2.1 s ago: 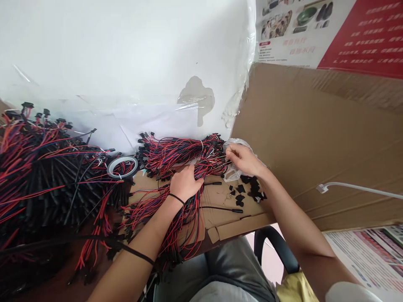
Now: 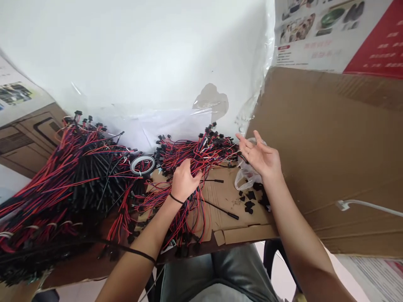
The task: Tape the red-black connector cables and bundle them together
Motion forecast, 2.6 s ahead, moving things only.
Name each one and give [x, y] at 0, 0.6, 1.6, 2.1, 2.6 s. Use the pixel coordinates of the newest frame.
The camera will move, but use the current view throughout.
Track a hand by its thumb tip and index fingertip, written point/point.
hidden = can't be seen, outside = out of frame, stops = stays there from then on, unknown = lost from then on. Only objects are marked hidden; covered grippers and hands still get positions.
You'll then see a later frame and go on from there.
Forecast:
bundle of red-black connector cables: [186, 178] [183, 168] [178, 167] [178, 173] hidden
thin pale rubber band: [225, 162] [224, 158] [212, 155] [198, 160] hidden
left hand: [198, 169]/[196, 163] [191, 164]/[185, 161] [183, 157]/[179, 154] [179, 160]/[176, 161] unknown
right hand: [256, 143]/[258, 132] [238, 156]/[243, 142] [237, 148]/[244, 135] [204, 162]/[203, 154] [205, 148]/[204, 149]

